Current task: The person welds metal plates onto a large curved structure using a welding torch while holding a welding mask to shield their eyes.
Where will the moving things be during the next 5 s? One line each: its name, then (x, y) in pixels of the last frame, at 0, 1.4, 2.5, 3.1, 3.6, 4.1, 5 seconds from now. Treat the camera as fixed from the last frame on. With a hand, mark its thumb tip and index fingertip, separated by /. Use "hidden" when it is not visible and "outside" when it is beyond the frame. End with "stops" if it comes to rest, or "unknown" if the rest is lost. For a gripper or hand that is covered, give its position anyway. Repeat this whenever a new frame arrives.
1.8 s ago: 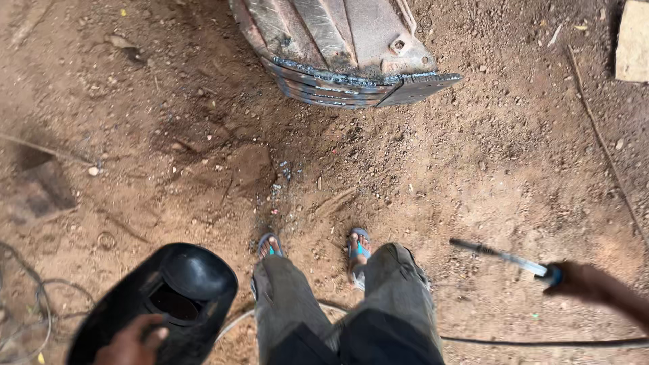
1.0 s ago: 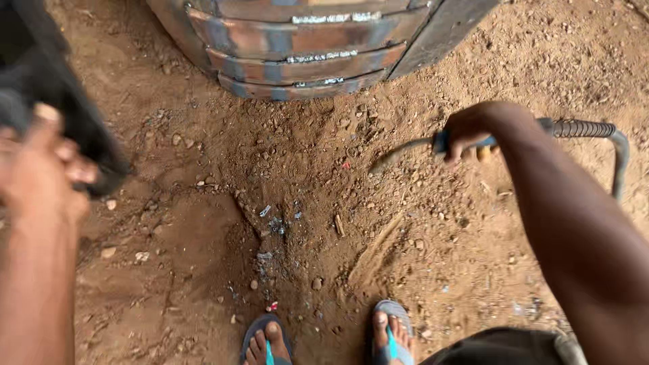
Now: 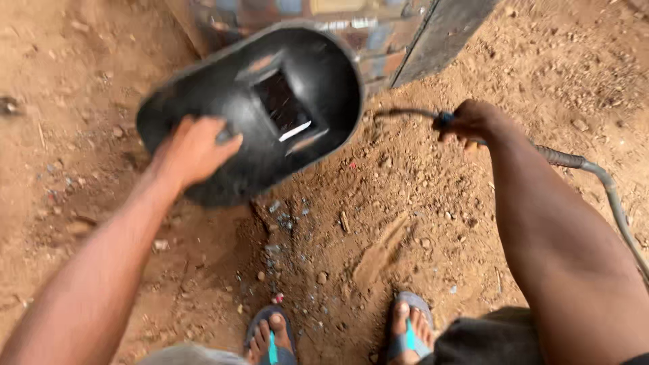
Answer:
black handheld welding mask: (251, 114) (290, 135) (303, 116) (334, 115) (288, 139) (284, 149) (284, 119)
blue-handled welding torch with cable: (453, 123) (464, 135) (458, 129) (457, 129) (465, 124) (464, 135) (468, 123)
left hand: (239, 141)/(222, 123) (274, 152)/(274, 139) (291, 138)/(281, 128) (319, 134)/(309, 128) (288, 149)/(274, 138) (284, 157)/(268, 151) (284, 133)/(265, 132)
right hand: (434, 132)/(442, 141) (446, 150)/(467, 145) (441, 131)/(457, 142) (442, 129)/(462, 135) (448, 125)/(471, 133) (449, 137)/(470, 142) (451, 126)/(474, 134)

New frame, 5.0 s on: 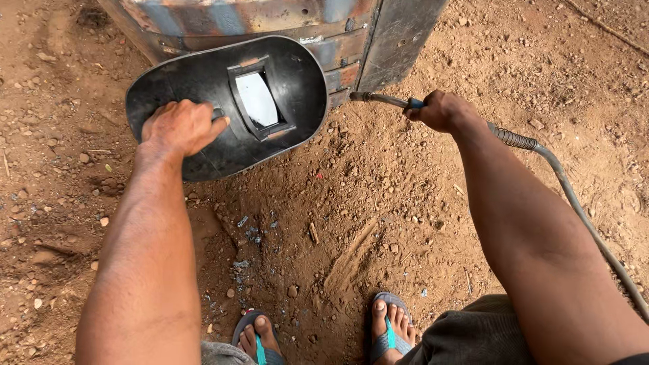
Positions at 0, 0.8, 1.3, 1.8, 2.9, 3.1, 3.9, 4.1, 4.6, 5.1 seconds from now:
black handheld welding mask: (227, 107) (227, 113) (240, 106) (293, 97) (335, 113) (334, 114) (217, 118) (249, 107) (315, 109) (348, 116)
blue-handled welding torch with cable: (422, 106) (421, 107) (419, 109) (416, 111) (442, 123) (440, 124) (416, 120) (412, 119) (415, 120) (447, 132)
left hand: (228, 122)/(207, 123) (226, 128)/(204, 132) (236, 123)/(215, 125) (281, 115)/(262, 111) (314, 125)/(297, 115) (311, 127)/(296, 117) (221, 162)/(211, 179) (249, 143)/(243, 161) (305, 134)/(284, 148) (332, 139)/(308, 149)
right hand: (406, 110)/(429, 119) (405, 113)/(428, 120) (402, 114)/(425, 120) (399, 117)/(422, 124) (408, 132)/(423, 114) (408, 134)/(425, 117) (395, 126)/(420, 131) (394, 125)/(421, 127) (397, 119)/(419, 132) (409, 133)/(427, 123)

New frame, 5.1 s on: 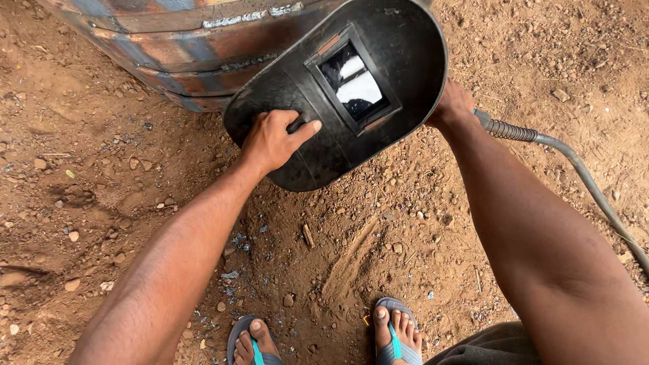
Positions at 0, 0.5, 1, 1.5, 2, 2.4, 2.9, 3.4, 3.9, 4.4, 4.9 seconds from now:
right hand: (406, 108)/(426, 95) (409, 110)/(430, 102) stops

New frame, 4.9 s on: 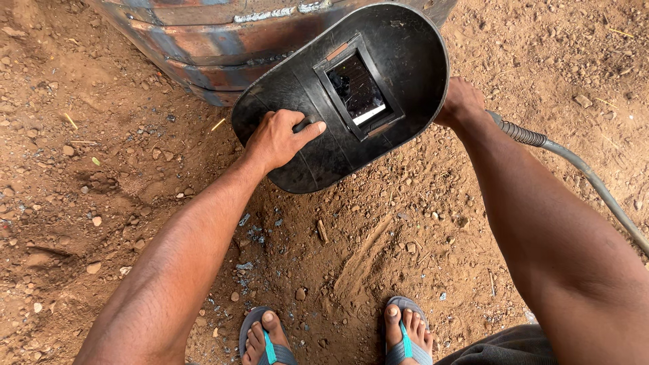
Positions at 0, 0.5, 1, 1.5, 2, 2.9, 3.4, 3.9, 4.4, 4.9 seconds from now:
black handheld welding mask: (341, 98) (341, 98) (341, 97) (278, 149) (297, 160) (336, 96) stops
blue-handled welding torch with cable: (453, 102) (455, 101) (455, 100) (430, 86) (432, 85) (455, 96) stops
left hand: (324, 126)/(297, 140) (324, 126)/(302, 128) (324, 126)/(299, 131) (271, 159)/(254, 143) (284, 169)/(269, 154) (319, 124)/(296, 113) (319, 124)/(299, 123) (318, 124)/(300, 125) (316, 124)/(296, 136) (316, 124)/(293, 137)
right hand: (410, 108)/(438, 108) (410, 110)/(437, 105) (411, 107)/(435, 105) (410, 93)/(435, 101) (411, 93)/(436, 103) (414, 102)/(436, 99) (414, 98)/(440, 98) (416, 98)/(438, 92) (414, 105)/(435, 96) (411, 105)/(435, 96)

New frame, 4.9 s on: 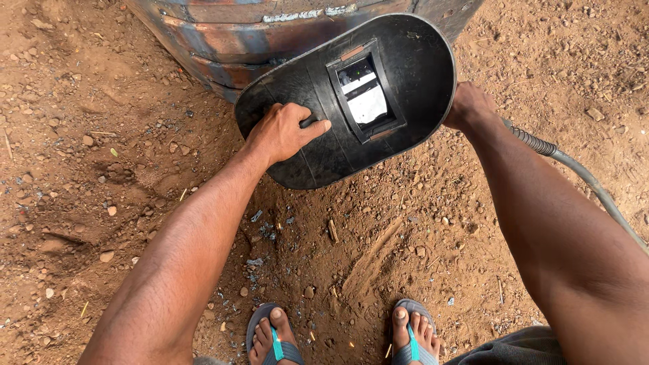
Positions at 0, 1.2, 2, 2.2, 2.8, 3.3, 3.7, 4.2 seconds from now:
black handheld welding mask: (345, 101) (210, 105) (310, 88) (343, 93) (347, 95) (262, 115) (268, 102) (348, 91)
blue-handled welding torch with cable: (459, 105) (433, 97) (435, 93) (463, 104) (465, 103) (442, 92) (442, 91) (462, 102)
left hand: (328, 126)/(304, 138) (215, 128)/(189, 116) (298, 112)/(277, 103) (326, 118)/(304, 124) (329, 120)/(306, 130) (264, 131)/(246, 128) (265, 122)/(242, 111) (333, 116)/(308, 120)
right hand: (420, 113)/(444, 105) (421, 105)/(431, 114) (427, 104)/(443, 113) (423, 103)/(435, 99) (425, 102)/(428, 93) (433, 99)/(450, 102) (431, 99)/(448, 104) (429, 95)/(446, 104)

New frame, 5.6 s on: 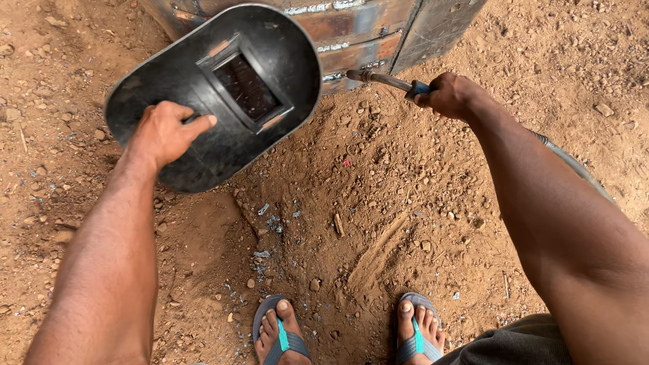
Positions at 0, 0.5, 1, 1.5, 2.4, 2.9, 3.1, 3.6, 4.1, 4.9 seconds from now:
black handheld welding mask: (213, 98) (338, 89) (339, 100) (342, 96) (341, 96) (342, 96) (343, 95) (342, 96) (315, 117) (296, 147)
blue-handled welding torch with cable: (425, 91) (458, 99) (460, 99) (464, 98) (464, 98) (465, 97) (466, 97) (466, 97) (438, 91) (435, 91)
left hand: (213, 124)/(189, 114) (317, 112)/(299, 115) (320, 122)/(293, 131) (323, 120)/(298, 128) (323, 120)/(304, 125) (322, 120)/(302, 129) (322, 120)/(303, 127) (322, 120)/(302, 128) (303, 131)/(286, 115) (283, 155)/(269, 138)
right hand: (418, 98)/(423, 108) (429, 95)/(425, 100) (429, 80)/(423, 73) (429, 99)/(428, 96) (429, 97)/(429, 97) (429, 96)/(429, 96) (428, 99)/(428, 97) (430, 98)/(432, 82) (431, 96)/(444, 105) (428, 100)/(438, 108)

